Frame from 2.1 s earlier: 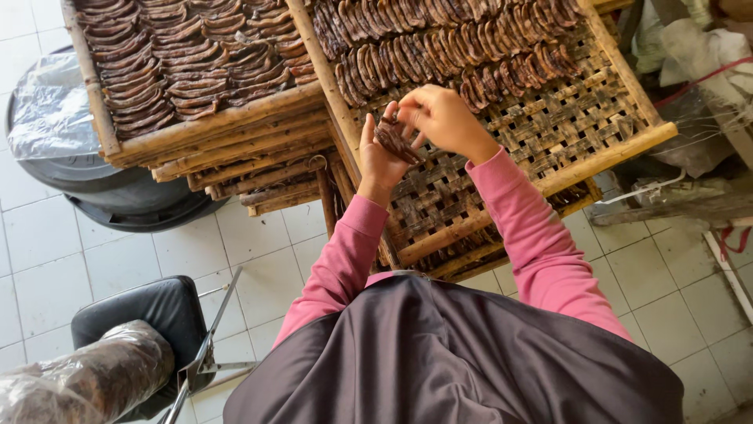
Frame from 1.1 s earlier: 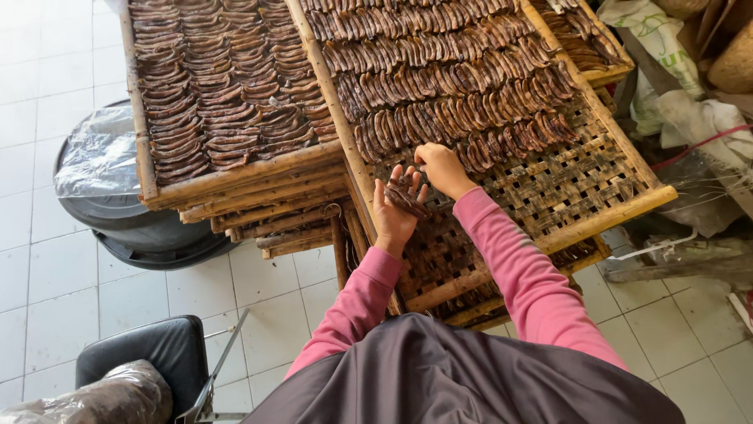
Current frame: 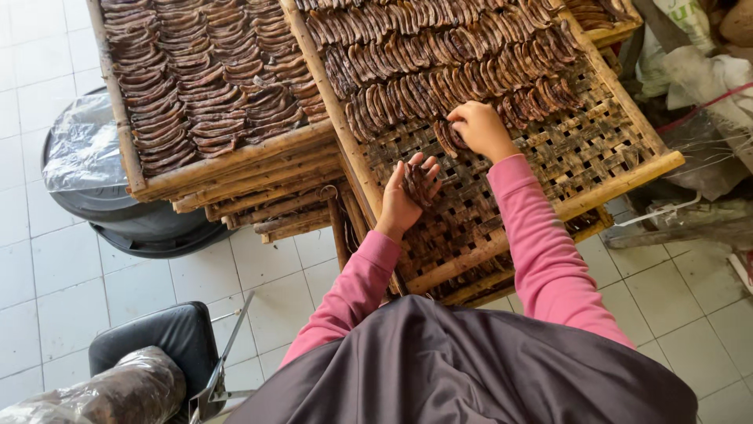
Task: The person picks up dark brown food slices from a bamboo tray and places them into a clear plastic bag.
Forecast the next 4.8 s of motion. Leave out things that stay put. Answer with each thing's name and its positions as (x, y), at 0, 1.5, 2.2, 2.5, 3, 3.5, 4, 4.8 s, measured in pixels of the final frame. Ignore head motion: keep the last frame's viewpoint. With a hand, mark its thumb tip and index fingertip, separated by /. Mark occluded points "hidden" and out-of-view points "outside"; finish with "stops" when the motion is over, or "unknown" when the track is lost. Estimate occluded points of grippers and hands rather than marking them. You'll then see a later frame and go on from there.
bunch of dark brown food slices: (418, 185) (411, 165) (322, 358) outside outside outside outside outside
small bunch of dark brown food slices: (449, 137) (443, 117) (340, 337) outside outside outside outside hidden
left hand: (399, 162)/(420, 154) (399, 146)/(409, 131) (337, 351)/(333, 330) outside outside outside outside outside
right hand: (454, 123)/(452, 115) (444, 123)/(443, 110) (343, 340)/(341, 327) outside outside outside outside outside

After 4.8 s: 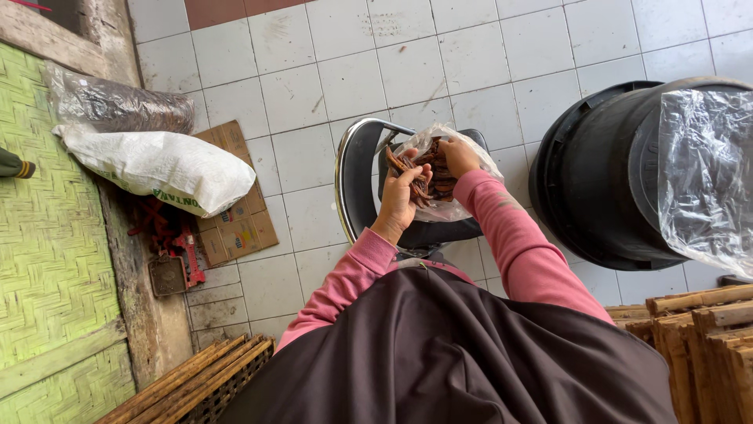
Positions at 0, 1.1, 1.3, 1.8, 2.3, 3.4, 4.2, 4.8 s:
bunch of dark brown food slices: (411, 177) (415, 175) (404, 181) (397, 182) (399, 181) (410, 176) (399, 180) (395, 181)
left hand: (418, 168)/(415, 152) (426, 171)/(421, 156) (412, 172)/(406, 160) (407, 174)/(399, 162) (408, 176)/(403, 161) (421, 179)/(413, 157) (404, 174)/(391, 152) (405, 173)/(394, 159)
right hand: (446, 154)/(442, 153) (440, 183)/(432, 164) (452, 161)/(446, 154) (439, 157)/(434, 150) (436, 150)/(434, 147) (423, 167)/(423, 157) (434, 158)/(433, 152) (433, 157)/(433, 154)

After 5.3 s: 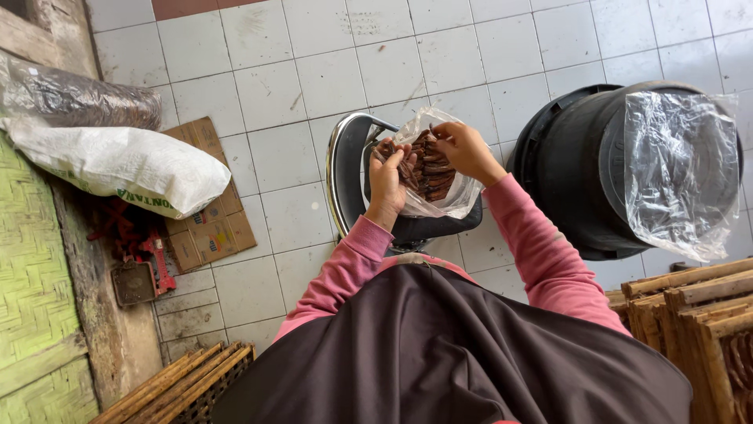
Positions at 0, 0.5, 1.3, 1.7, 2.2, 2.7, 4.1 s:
bunch of dark brown food slices: (397, 160) (385, 173) (400, 157) (399, 160) (367, 166) (358, 172) (366, 167)
left hand: (400, 152)/(391, 141) (388, 162)/(379, 153) (397, 148)/(397, 134) (403, 153)/(398, 136) (367, 160)/(359, 144) (355, 166)/(345, 151) (370, 167)/(357, 142)
right hand: (439, 144)/(434, 133) (428, 136)/(431, 131) (421, 154)/(421, 148) (439, 148)/(436, 137) (407, 128)/(405, 125) (390, 167)/(382, 157) (396, 143)/(395, 145)

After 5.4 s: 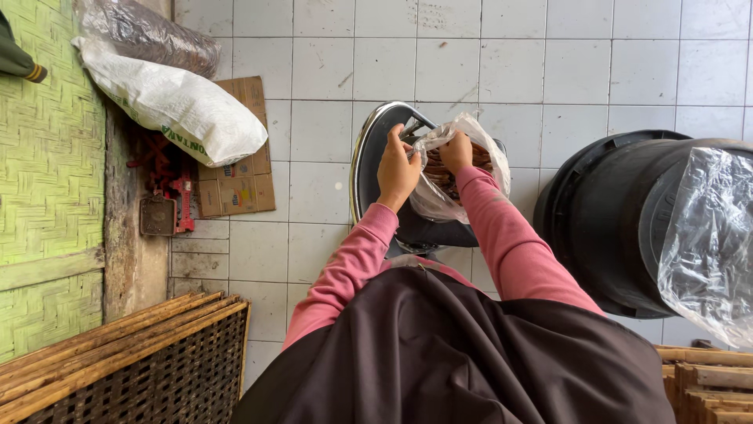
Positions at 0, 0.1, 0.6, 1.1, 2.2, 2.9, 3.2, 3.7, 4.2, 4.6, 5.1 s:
left hand: (418, 153)/(400, 126) (418, 153)/(400, 126) (417, 154)/(400, 126) (413, 138)/(399, 115) (406, 150)/(396, 124) (549, 263)/(558, 236) outside outside outside outside outside
right hand: (441, 140)/(441, 136) (443, 141)/(445, 133) (450, 146)/(446, 136) (447, 158)/(444, 152) (446, 147)/(448, 142) (547, 255)/(546, 244) outside outside outside outside outside

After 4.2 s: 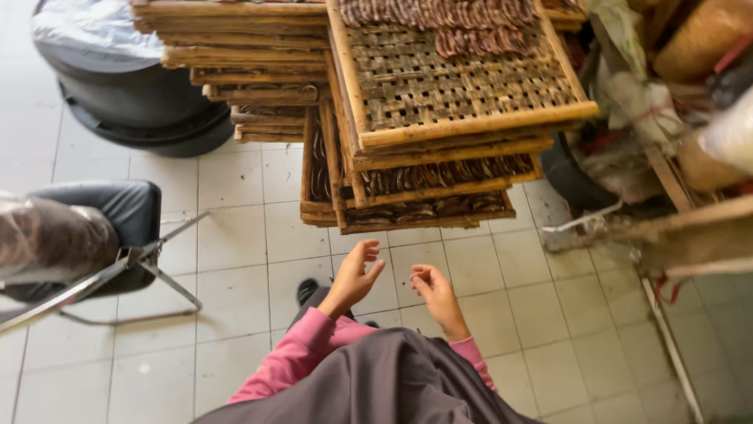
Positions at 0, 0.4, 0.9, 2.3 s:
left hand: (383, 261)/(376, 241) (370, 168)/(366, 149) (324, 56)/(323, 32) (271, 85)/(264, 64)
right hand: (415, 276)/(413, 267) (407, 242)/(405, 235) (373, 129)/(369, 125) (367, 84)/(363, 75)

